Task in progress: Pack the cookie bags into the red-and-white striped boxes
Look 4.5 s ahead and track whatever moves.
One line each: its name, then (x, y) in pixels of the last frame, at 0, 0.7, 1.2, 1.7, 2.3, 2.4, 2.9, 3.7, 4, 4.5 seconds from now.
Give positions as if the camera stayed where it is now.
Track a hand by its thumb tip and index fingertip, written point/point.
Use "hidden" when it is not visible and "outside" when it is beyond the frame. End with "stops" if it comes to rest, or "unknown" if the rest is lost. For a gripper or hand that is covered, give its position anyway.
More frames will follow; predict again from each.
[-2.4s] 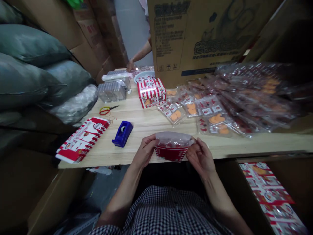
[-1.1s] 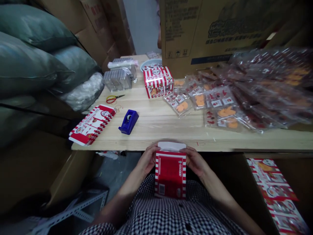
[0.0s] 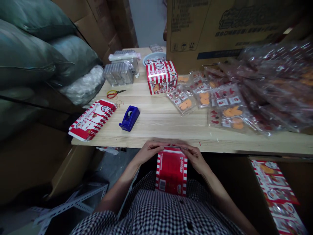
red-and-white striped box: (172, 170) (172, 169) (170, 171) (170, 174) (171, 172) (175, 172) (178, 160) (176, 138) (173, 137) (175, 133)
left hand: (164, 147)/(168, 145) (167, 146)/(172, 145) (164, 148)/(169, 147) (161, 159)/(170, 148) (162, 147)/(166, 142) (140, 130)/(138, 122) (124, 120)/(123, 123) (127, 131)/(129, 131) (172, 135)/(160, 116) (175, 129)/(166, 118)
right hand: (182, 149)/(177, 146) (179, 145)/(172, 144) (178, 148)/(170, 145) (181, 159)/(174, 148) (179, 151)/(174, 148) (181, 151)/(177, 148) (191, 145)/(188, 138) (191, 139)/(189, 133) (182, 142)/(176, 138) (184, 140)/(177, 130)

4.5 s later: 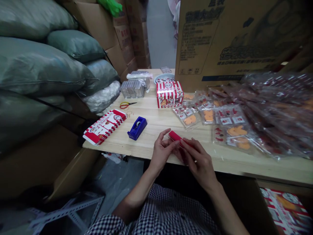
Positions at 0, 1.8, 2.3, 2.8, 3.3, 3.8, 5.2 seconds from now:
red-and-white striped box: (178, 145) hidden hidden hidden outside stops
red-and-white striped box: (105, 125) hidden (106, 126) (141, 131) (186, 161) (184, 163) (175, 184)

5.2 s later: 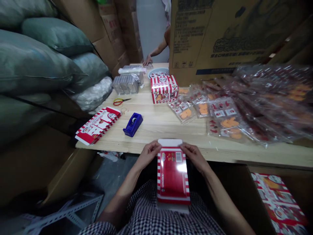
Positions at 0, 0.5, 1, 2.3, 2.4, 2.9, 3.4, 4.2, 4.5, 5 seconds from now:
left hand: (161, 146)/(161, 150) (162, 146)/(162, 138) (164, 145)/(161, 137) (161, 145)/(162, 144) (162, 145)/(163, 143) (164, 146)/(167, 143) (166, 146)/(170, 143) (167, 147)/(172, 147) (171, 147)/(173, 146) (168, 150)/(173, 149)
right hand: (182, 146)/(178, 149) (181, 147)/(182, 138) (184, 145)/(185, 138) (181, 146)/(181, 143) (181, 145)/(179, 138) (181, 147)/(178, 142) (181, 149)/(177, 141) (184, 150)/(179, 147) (183, 149)/(179, 147) (186, 154)/(179, 149)

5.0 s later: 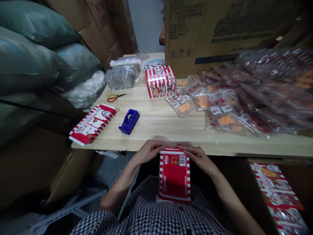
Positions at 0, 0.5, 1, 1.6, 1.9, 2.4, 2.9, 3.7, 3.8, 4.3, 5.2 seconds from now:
red-and-white striped box: (175, 174) (174, 170) (177, 167) (174, 169) (168, 168) (171, 158) (172, 157) (169, 167) (169, 167) (171, 171) (172, 174)
left hand: (166, 149)/(172, 147) (160, 156)/(168, 151) (161, 173)/(174, 168) (160, 160)/(169, 156) (158, 142)/(163, 140) (122, 125)/(120, 126) (165, 143)/(166, 135) (158, 141)/(159, 133) (158, 139)/(160, 133) (156, 140)/(161, 137) (163, 148)/(166, 145)
right hand: (185, 151)/(178, 147) (187, 155)/(182, 150) (187, 160)/(182, 151) (185, 163)/(179, 155) (177, 148)/(172, 142) (180, 140)/(179, 136) (181, 133)/(180, 124) (182, 145)/(180, 134) (182, 143)/(179, 132) (183, 147)/(178, 135) (181, 147)/(179, 145)

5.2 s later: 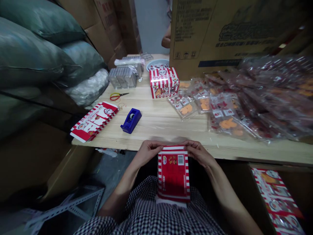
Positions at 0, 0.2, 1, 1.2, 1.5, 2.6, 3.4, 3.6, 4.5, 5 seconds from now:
red-and-white striped box: (174, 174) (174, 176) (172, 164) (167, 166) (166, 164) (168, 154) (166, 170) (167, 173) (169, 157) (168, 166)
left hand: (165, 148)/(168, 145) (164, 148)/(168, 146) (159, 158)/(168, 152) (157, 147)/(162, 144) (154, 145)/(159, 141) (123, 128)/(124, 130) (156, 145)/(151, 130) (157, 150)/(152, 136) (152, 144)/(155, 141) (158, 150)/(155, 141)
right hand: (183, 148)/(181, 146) (185, 149)/(182, 148) (190, 153)/(185, 151) (182, 160)/(177, 150) (179, 157)/(175, 150) (185, 144)/(186, 136) (178, 149)/(175, 144) (178, 151)/(174, 147) (178, 149)/(170, 144) (170, 159)/(164, 153)

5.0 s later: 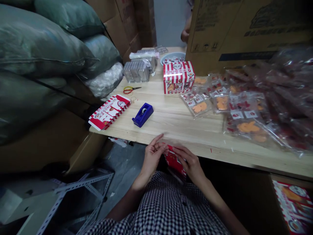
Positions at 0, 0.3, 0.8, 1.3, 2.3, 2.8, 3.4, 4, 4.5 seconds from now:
red-and-white striped box: (176, 163) (178, 163) (176, 160) (187, 161) (184, 130) (183, 129) (186, 130) (186, 130) (183, 135)
clear cookie bag: (197, 103) (197, 103) (197, 103) (197, 103) (197, 103) (197, 103) (198, 103) (196, 110) hidden
left hand: (167, 145)/(164, 136) (173, 152)/(165, 140) (175, 153)/(166, 144) (180, 152)/(180, 144) (187, 135)/(186, 122) (185, 137)/(184, 123) (198, 110)/(197, 107) (192, 103)/(190, 100) unknown
right hand: (178, 156)/(172, 149) (182, 163)/(175, 155) (181, 160)/(174, 153) (200, 151)/(195, 144) (203, 132)/(202, 129) (197, 135)/(198, 126) (208, 130)/(210, 125) (209, 117)/(213, 113) (177, 146)/(183, 121)

